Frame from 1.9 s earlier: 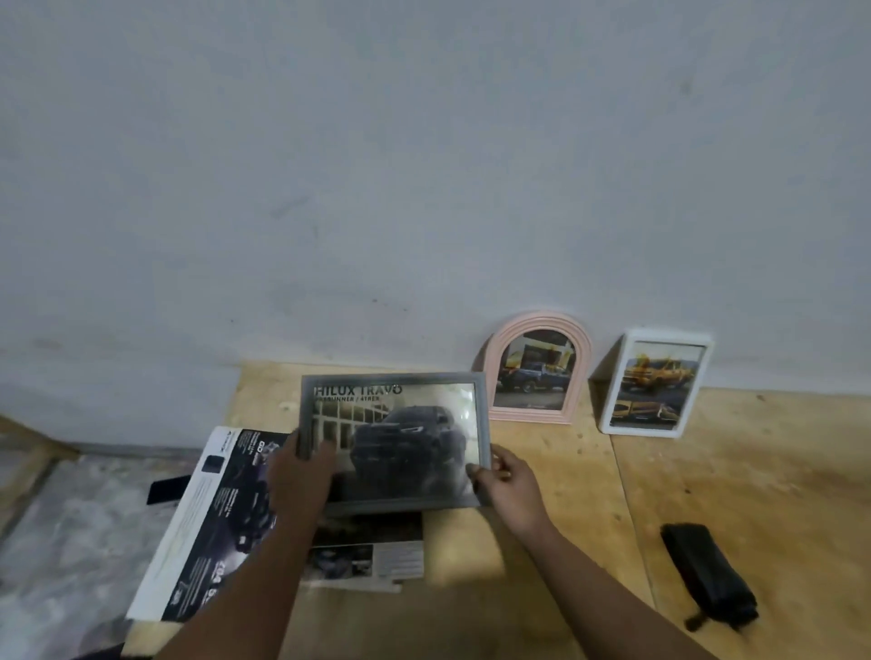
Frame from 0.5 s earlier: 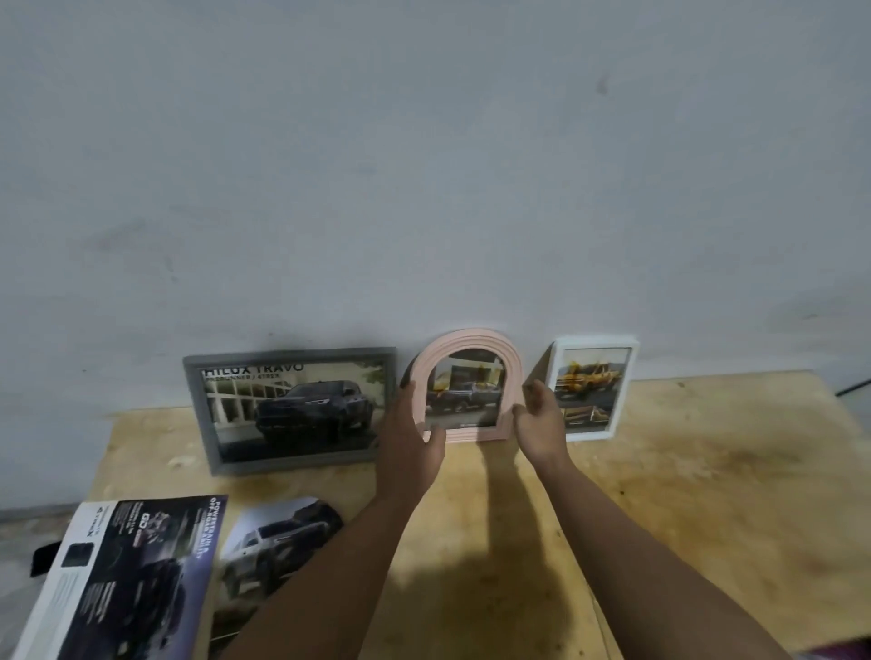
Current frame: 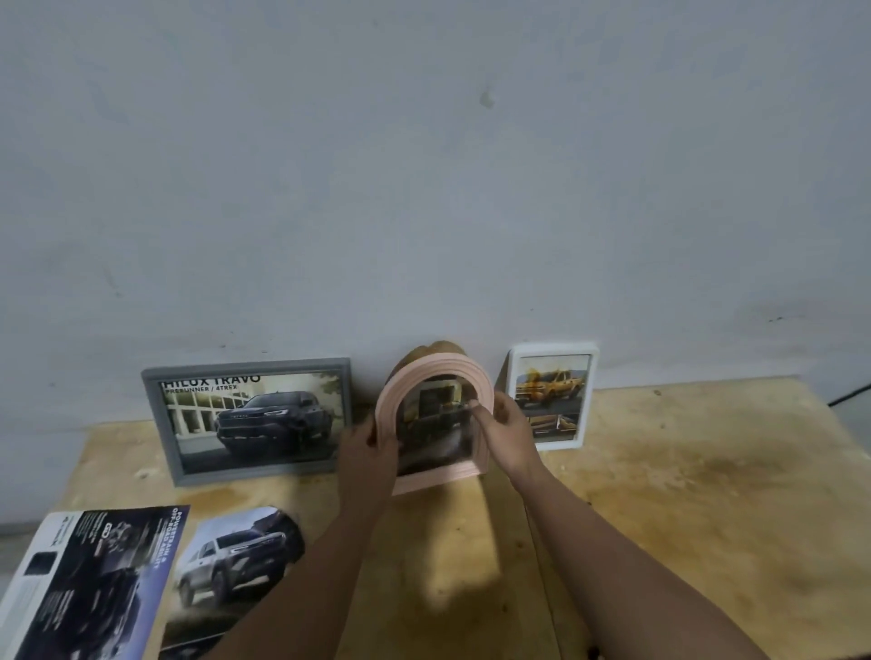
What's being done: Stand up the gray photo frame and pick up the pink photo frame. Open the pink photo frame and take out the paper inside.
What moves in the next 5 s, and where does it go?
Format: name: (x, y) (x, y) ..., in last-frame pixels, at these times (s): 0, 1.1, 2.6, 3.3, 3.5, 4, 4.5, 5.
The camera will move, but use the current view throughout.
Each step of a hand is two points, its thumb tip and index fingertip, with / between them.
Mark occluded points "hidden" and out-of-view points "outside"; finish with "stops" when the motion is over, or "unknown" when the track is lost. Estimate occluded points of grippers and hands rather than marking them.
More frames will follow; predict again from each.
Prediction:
pink arched photo frame: (434, 423) (423, 462) (437, 614) (438, 603) (438, 609) (428, 610) (432, 620) (426, 625)
brown arched backing board: (430, 352) (413, 375) (447, 599) (455, 467) (444, 452) (433, 467) stops
arched picture with white paper back: (434, 425) (429, 476) outside outside outside (434, 659) (440, 655) (408, 658)
left hand: (393, 432)/(394, 431) (377, 455)/(377, 454) outside/(352, 588) outside/(364, 589) outside/(363, 594) outside/(356, 595) outside/(349, 597) (359, 606)/(351, 594)
right hand: (475, 402)/(483, 392) (479, 449)/(481, 431) (508, 563)/(491, 547) (525, 459)/(515, 440) (513, 442)/(517, 414) (454, 593)/(469, 536) (478, 580)/(475, 542) (461, 532)/(451, 528)

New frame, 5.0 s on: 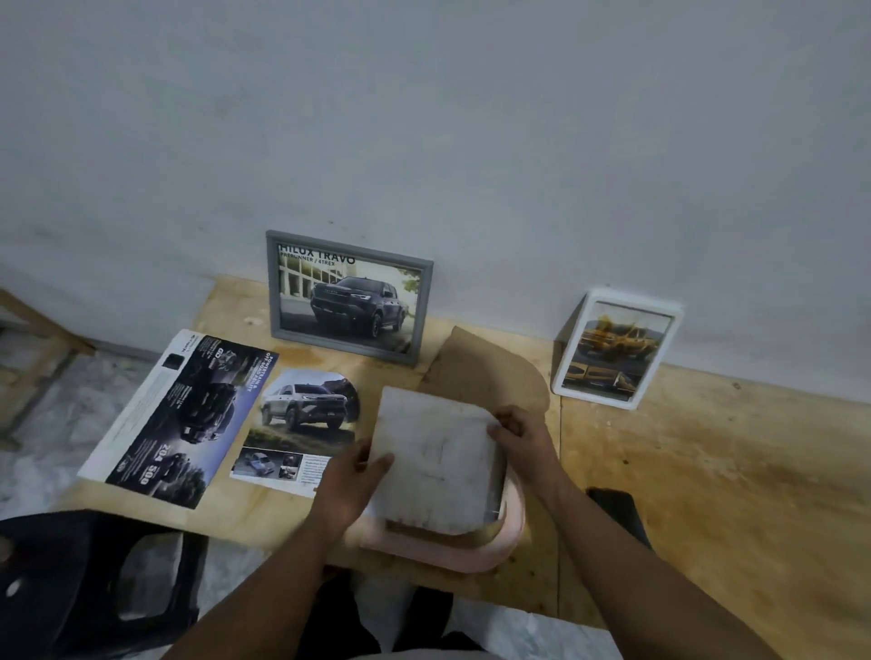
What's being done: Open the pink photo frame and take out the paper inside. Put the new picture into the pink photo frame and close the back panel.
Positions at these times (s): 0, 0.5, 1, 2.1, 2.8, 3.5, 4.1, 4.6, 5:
pink arched photo frame: (446, 524) (446, 524) (446, 524) (439, 499) (438, 505) (442, 512) stops
arched picture with white paper back: (435, 460) (214, 400) (132, 400) (168, 423) stops
arched picture of a white pickup truck: (298, 430) (298, 430) (298, 430) (298, 430) (298, 430) (286, 419) (266, 402) (354, 385) (428, 494)
left hand: (396, 453)/(390, 447) (215, 435)/(192, 428) (130, 452)/(121, 476) (385, 525)/(385, 461) (398, 527)/(386, 461) (266, 459)/(259, 439) (260, 440)/(252, 417) (339, 415)/(342, 406) (389, 491)/(392, 472)
right hand: (494, 431)/(487, 425) (313, 390)/(315, 364) (224, 377)/(221, 357) (466, 489)/(498, 450) (468, 494)/(482, 457) (339, 420)/(350, 415) (338, 412)/(332, 400) (419, 429)/(427, 423) (493, 527)/(507, 527)

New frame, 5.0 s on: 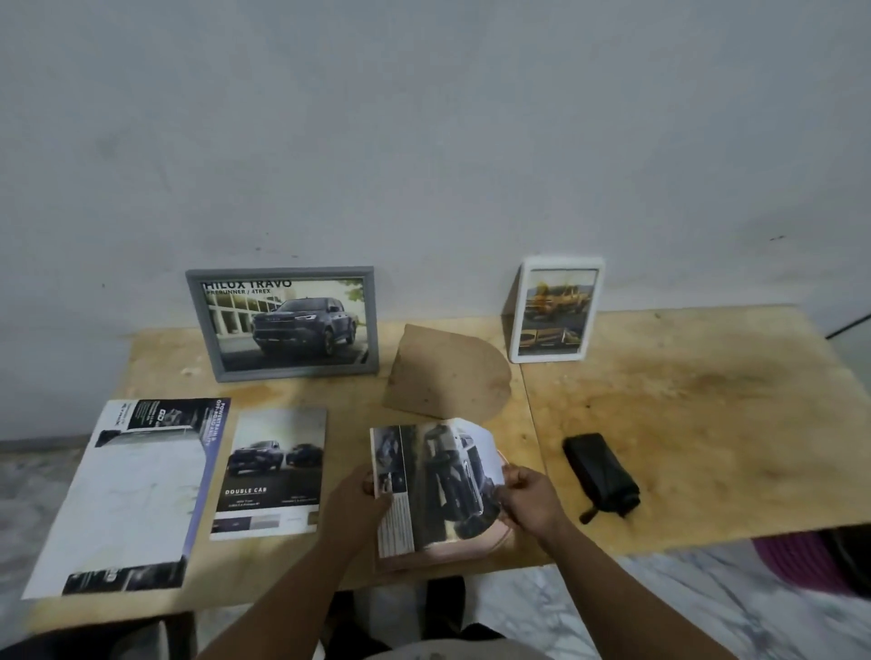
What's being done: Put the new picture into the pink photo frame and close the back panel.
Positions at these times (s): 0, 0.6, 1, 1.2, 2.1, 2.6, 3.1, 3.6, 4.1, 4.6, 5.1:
pink arched photo frame: (448, 514) (446, 499) (447, 500) (446, 500) (449, 480) (448, 478) (454, 479) (451, 478) (455, 478) (452, 477) (446, 466)
brown arched backing board: (448, 373) (448, 373) (448, 373) (447, 374) (480, 408) (453, 472) (457, 471) (453, 479) (455, 478) (452, 478) (446, 468)
arched picture of a white pickup truck: (435, 489) (464, 496) (470, 484) (452, 499) (452, 499) (452, 499) (452, 499) hidden hidden hidden hidden
left hand: (389, 500)/(387, 481) (424, 561)/(388, 484) (425, 571)/(383, 480) (423, 575)/(378, 498) (419, 540)/(388, 482) (421, 538)/(382, 480) (412, 522)/(384, 477) (408, 521)/(380, 483) (403, 556)/(375, 498) (398, 565)/(377, 494) (395, 507)/(381, 449)
right hand: (495, 502)/(508, 498) (495, 500)/(508, 501) (503, 454)/(510, 452) (485, 398)/(509, 396) (555, 421)/(551, 402) (521, 485)/(521, 466) (528, 483)/(532, 462) (522, 487)/(524, 468) (503, 481)/(524, 470) (498, 485)/(514, 448) (490, 485)/(504, 436)

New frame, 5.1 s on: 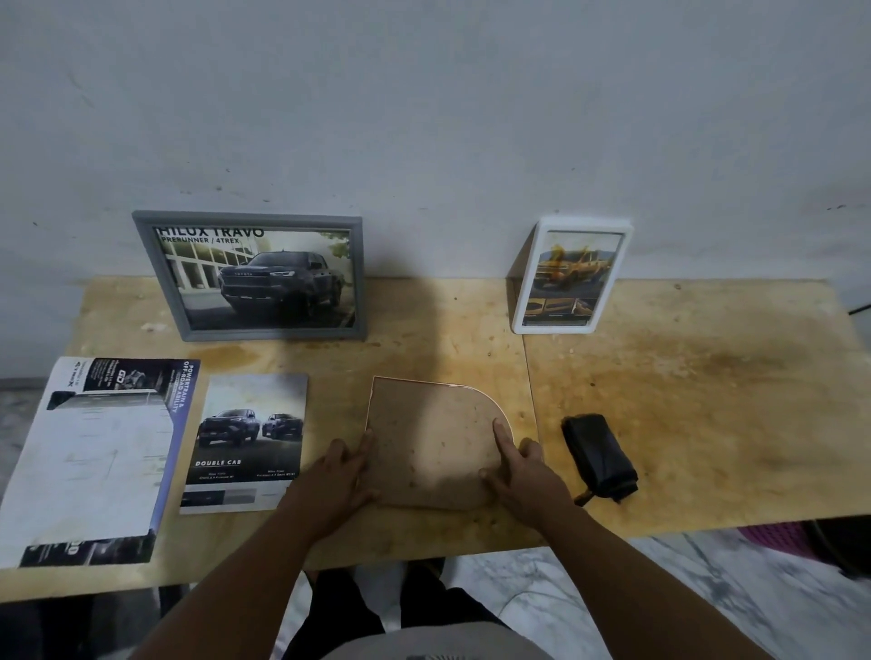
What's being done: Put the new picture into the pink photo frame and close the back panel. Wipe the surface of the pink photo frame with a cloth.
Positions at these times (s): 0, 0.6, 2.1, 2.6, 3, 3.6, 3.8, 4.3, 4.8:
pink arched photo frame: (437, 442) (440, 434) (453, 426) (444, 413) (443, 426) (439, 427) stops
brown arched backing board: (437, 444) (440, 435) (453, 423) hidden hidden hidden hidden hidden hidden
arched picture of a white pickup truck: hidden hidden hidden (491, 438) (478, 440) (445, 430) (430, 425) (408, 429) (409, 439)
black cloth: (599, 457) (599, 457) (599, 457) (592, 455) (601, 451) (461, 402) (426, 376) (407, 456) (412, 436)
left hand: (379, 487)/(367, 424) (378, 472)/(376, 415) (395, 466)/(395, 420) (404, 428)/(399, 422) (403, 469)/(388, 458) (420, 489)/(384, 417) (418, 496)/(378, 424) stops
right hand: (482, 468)/(501, 416) (473, 484)/(505, 416) (529, 431)/(524, 438) (591, 455)/(619, 442) (600, 463)/(597, 458) (473, 387)/(465, 394) (427, 383)/(431, 361) (419, 469)/(406, 451) (422, 467)/(412, 451)

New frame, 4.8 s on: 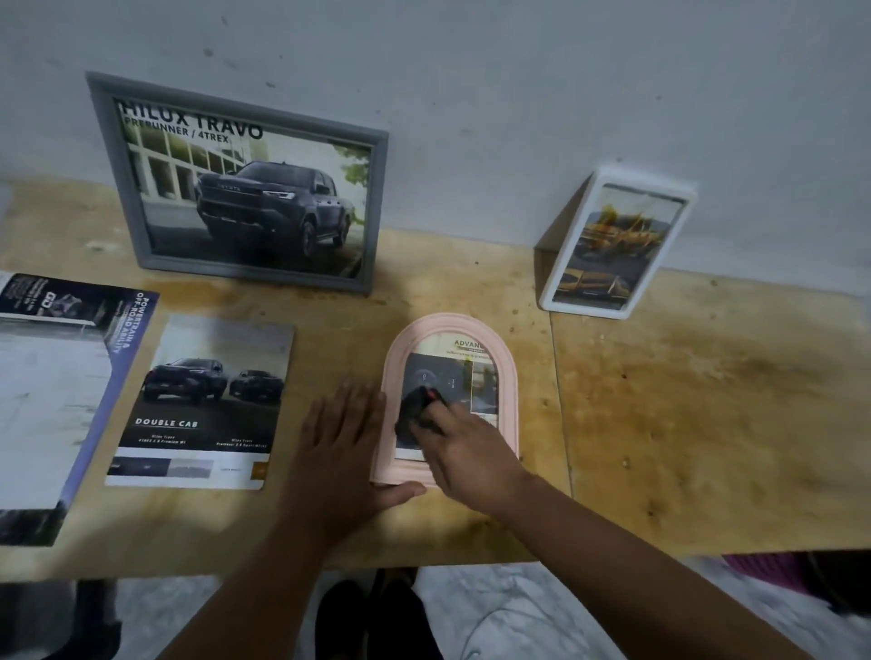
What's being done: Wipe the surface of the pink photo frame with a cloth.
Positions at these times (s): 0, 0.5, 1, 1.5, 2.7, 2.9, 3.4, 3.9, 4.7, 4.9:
black cloth: (418, 412) (459, 353) (469, 367) (459, 423) (473, 405) (460, 440) (475, 343) (474, 359) (472, 344) (423, 365)
right hand: (429, 450)/(417, 430) (470, 365)/(462, 352) (479, 368)/(470, 356) (474, 413)/(462, 410) (491, 437)/(488, 427) (477, 469)/(473, 466) (482, 352)/(475, 339) (476, 367)/(474, 357) (480, 368)/(472, 340) (431, 427)/(417, 391)

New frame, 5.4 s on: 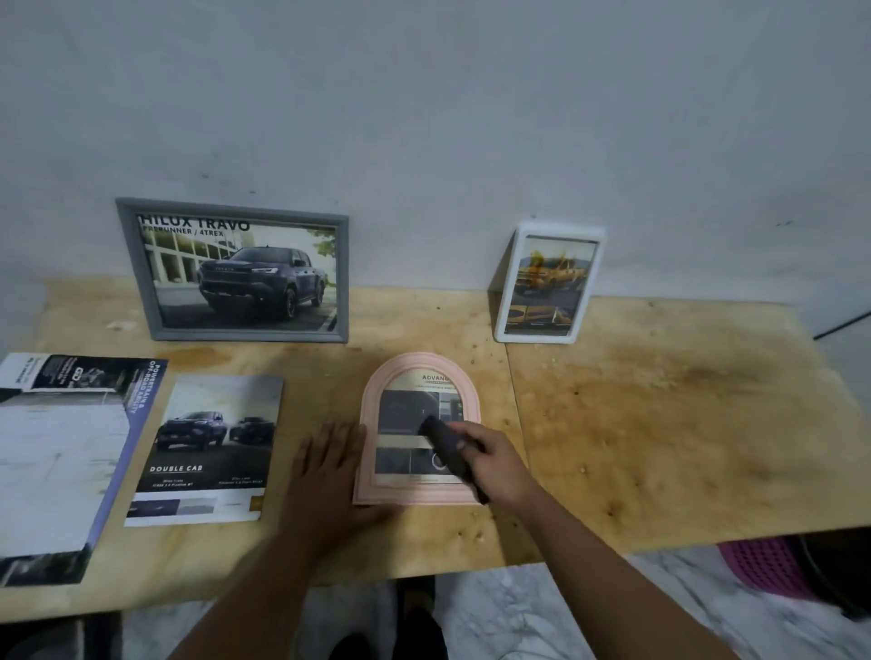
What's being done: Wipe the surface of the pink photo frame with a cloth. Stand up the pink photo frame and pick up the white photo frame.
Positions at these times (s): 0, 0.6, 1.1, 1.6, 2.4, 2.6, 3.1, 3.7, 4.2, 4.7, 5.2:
pink arched photo frame: (419, 430) (421, 431) (424, 383) (424, 275) stops
white photo frame: (550, 284) (550, 284) (550, 284) (550, 284) (552, 282) (564, 312) (468, 359) (395, 445) (399, 445) stops
arched picture of a white pickup truck: (419, 427) (422, 425) (424, 378) (426, 275) stops
black cloth: (450, 449) (546, 449) (558, 447) stops
rectangular back panel with stand: hidden hidden hidden hidden hidden hidden (479, 337) (396, 443) (399, 443) (401, 446) (407, 445)
left hand: (397, 504)/(357, 438) (399, 446)/(373, 425) (395, 376)/(379, 389) (417, 287)/(395, 262) (552, 295)/(527, 278) (533, 305)/(533, 298) (462, 380)/(458, 356) (396, 516)/(411, 489) (362, 506)/(331, 438) (366, 505)/(333, 433) (364, 503)/(333, 429)
right hand: (463, 447)/(438, 435) (562, 441)/(580, 410) (470, 382)/(466, 364) (465, 299)/(474, 268) (593, 270)/(593, 267) (608, 292)/(600, 298) (523, 344)/(507, 352) (461, 437)/(468, 406) (430, 443)/(456, 399) (434, 435)/(468, 395) (453, 419)/(462, 401)

